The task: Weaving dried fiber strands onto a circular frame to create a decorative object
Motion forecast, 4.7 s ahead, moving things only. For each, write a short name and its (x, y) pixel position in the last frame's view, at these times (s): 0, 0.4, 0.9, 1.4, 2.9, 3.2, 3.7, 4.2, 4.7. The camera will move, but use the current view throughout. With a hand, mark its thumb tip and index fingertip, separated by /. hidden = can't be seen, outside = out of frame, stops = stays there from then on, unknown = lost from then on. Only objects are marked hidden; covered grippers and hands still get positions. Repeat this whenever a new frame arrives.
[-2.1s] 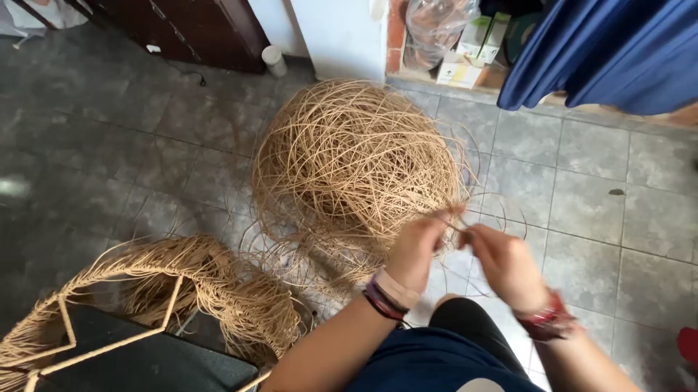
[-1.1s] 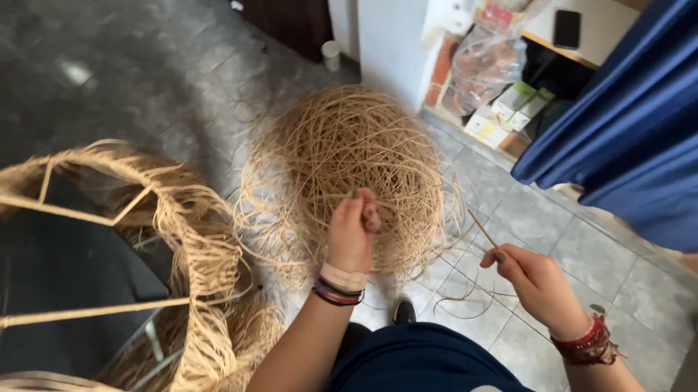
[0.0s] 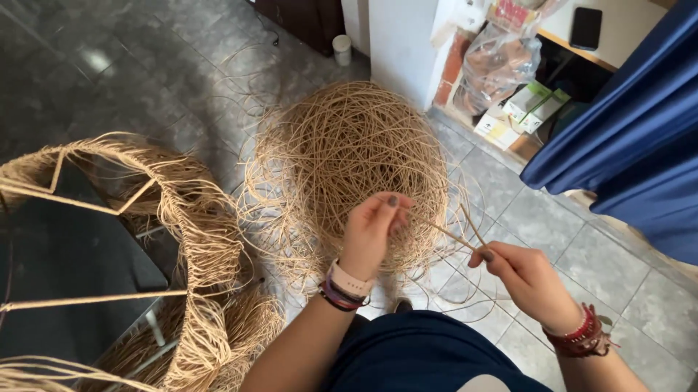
long tan fiber strand: (447, 234) (455, 242) (482, 240) (443, 221) outside outside outside (50, 363) (43, 367)
left hand: (398, 206)/(410, 205) (451, 229)/(472, 222) (367, 203)/(309, 171) (319, 246)/(325, 250) outside outside outside outside outside
right hand: (489, 254)/(473, 270) (466, 260)/(449, 267) (518, 251)/(509, 257) (494, 222)/(496, 236) outside (98, 363)/(112, 358) (78, 360)/(77, 371) (55, 297)/(64, 307) (51, 296)/(53, 305)

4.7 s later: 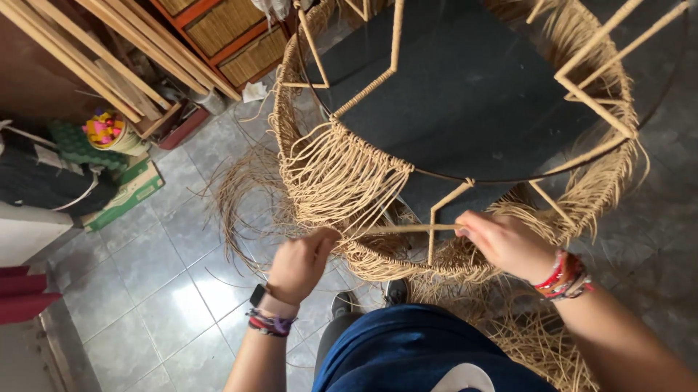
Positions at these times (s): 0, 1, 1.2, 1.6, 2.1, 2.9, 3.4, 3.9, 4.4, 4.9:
long tan fiber strand: (398, 229) (429, 193) (431, 188) (430, 187) (417, 191) (417, 186) (413, 182) stops
left hand: (334, 242)/(340, 239) (426, 240)/(428, 235) (426, 190)/(428, 186) (435, 219)/(431, 209) (413, 241)/(420, 234) (414, 280)/(411, 288) (414, 270)/(405, 279) (409, 270)/(394, 267) (404, 263)/(393, 264) (408, 238)/(405, 249)
right hand: (471, 232)/(459, 230) (437, 220)/(422, 210) (437, 216)/(436, 208) (442, 210)/(435, 209) (426, 210)/(424, 210) (423, 208)/(416, 212) (418, 205)/(413, 207) (417, 202)/(411, 205) stops

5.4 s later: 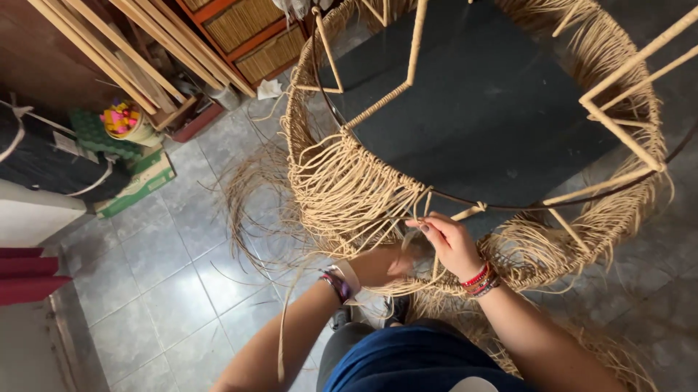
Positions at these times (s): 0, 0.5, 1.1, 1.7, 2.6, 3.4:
long tan fiber strand: (417, 212) (407, 231) (416, 189) (417, 217) hidden hidden
left hand: (405, 264)/(414, 260) (425, 209)/(416, 209) (423, 140)/(419, 145) (410, 237)/(418, 249) (401, 300)/(397, 298) outside
right hand: (419, 224)/(412, 224) (431, 226)/(420, 218) (432, 234)/(420, 238) (415, 258)/(413, 265) (464, 343)/(464, 326) outside

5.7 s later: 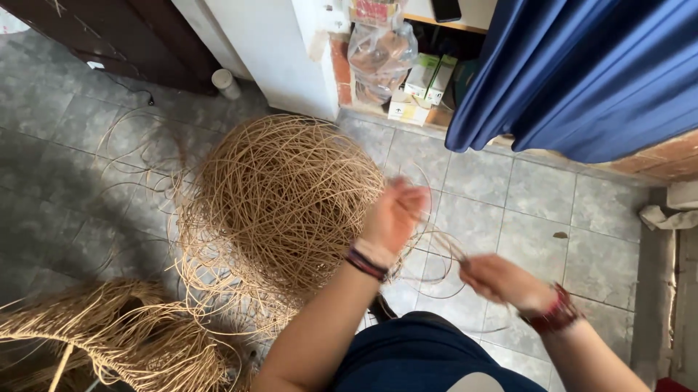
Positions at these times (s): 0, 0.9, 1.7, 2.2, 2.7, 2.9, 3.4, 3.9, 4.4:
long tan fiber strand: (442, 240) (418, 222) (395, 259) (383, 239) (384, 219) (357, 243) (319, 254) (280, 270) (272, 335)
left hand: (408, 185)/(423, 187) (409, 253)/(422, 261) (341, 217)/(356, 209) (353, 212)/(371, 201) (363, 266)/(375, 257) (311, 222)/(320, 221) (244, 233)/(261, 212) (206, 266)/(229, 265) (276, 357)/(234, 330)
right hand: (460, 260)/(471, 284) (427, 192)/(413, 196) (419, 267)/(414, 273) (397, 247)/(403, 266) (381, 191)/(364, 192) (378, 242)/(368, 249) (381, 259)/(390, 273) (340, 278)/(322, 264) (275, 330)/(287, 319)

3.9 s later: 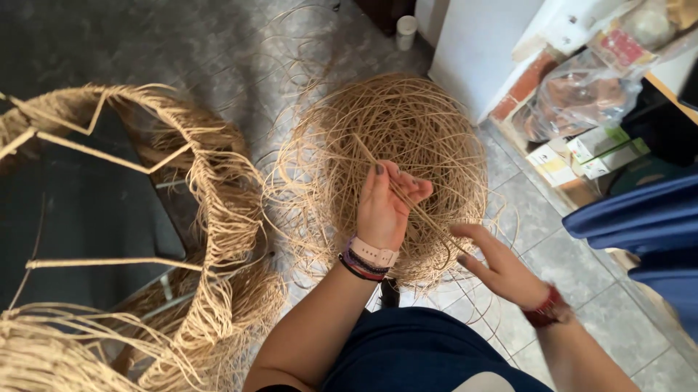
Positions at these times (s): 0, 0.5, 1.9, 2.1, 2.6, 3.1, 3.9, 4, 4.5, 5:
long tan fiber strand: (420, 212) (381, 256) (87, 391) outside (66, 385) (68, 337) (67, 315) (58, 314) (34, 294) (50, 287)
left hand: (375, 165)/(392, 177) (382, 274)/(372, 228) outside outside outside outside/(66, 380) (44, 353)/(52, 343) (33, 353)/(30, 342) (99, 285)/(62, 286) (79, 301)/(82, 296)
right hand: (458, 257)/(446, 234) (379, 254)/(388, 253) (112, 349)/(131, 346) (91, 377)/(111, 373) (80, 350)/(101, 343) (80, 291)/(83, 297) (91, 271)/(82, 286) (85, 267)/(74, 285) (25, 286)/(34, 280) (85, 285)/(74, 291)

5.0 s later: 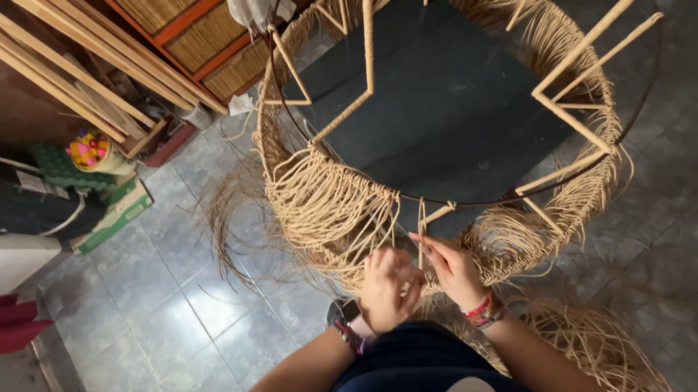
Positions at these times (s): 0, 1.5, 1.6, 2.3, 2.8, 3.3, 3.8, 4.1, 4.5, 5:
long tan fiber strand: (421, 220) (409, 222) (409, 223) (402, 219) (404, 215) (401, 203) (401, 201) (401, 202) (401, 209) (403, 222)
left hand: (417, 269)/(422, 268) (426, 246)/(429, 262) (424, 249)/(428, 258) (409, 266)/(410, 284) (412, 275)/(408, 286) (392, 305)/(385, 305) (407, 251)/(422, 246) (396, 270)/(416, 268) (398, 267)/(408, 264) (374, 298)/(368, 293)
right hand: (427, 251)/(416, 236) (419, 232)/(417, 233) (418, 232)/(415, 233) (411, 231)/(408, 233) (413, 229)/(409, 229) (405, 229)/(402, 229) (405, 231)/(399, 232) stops

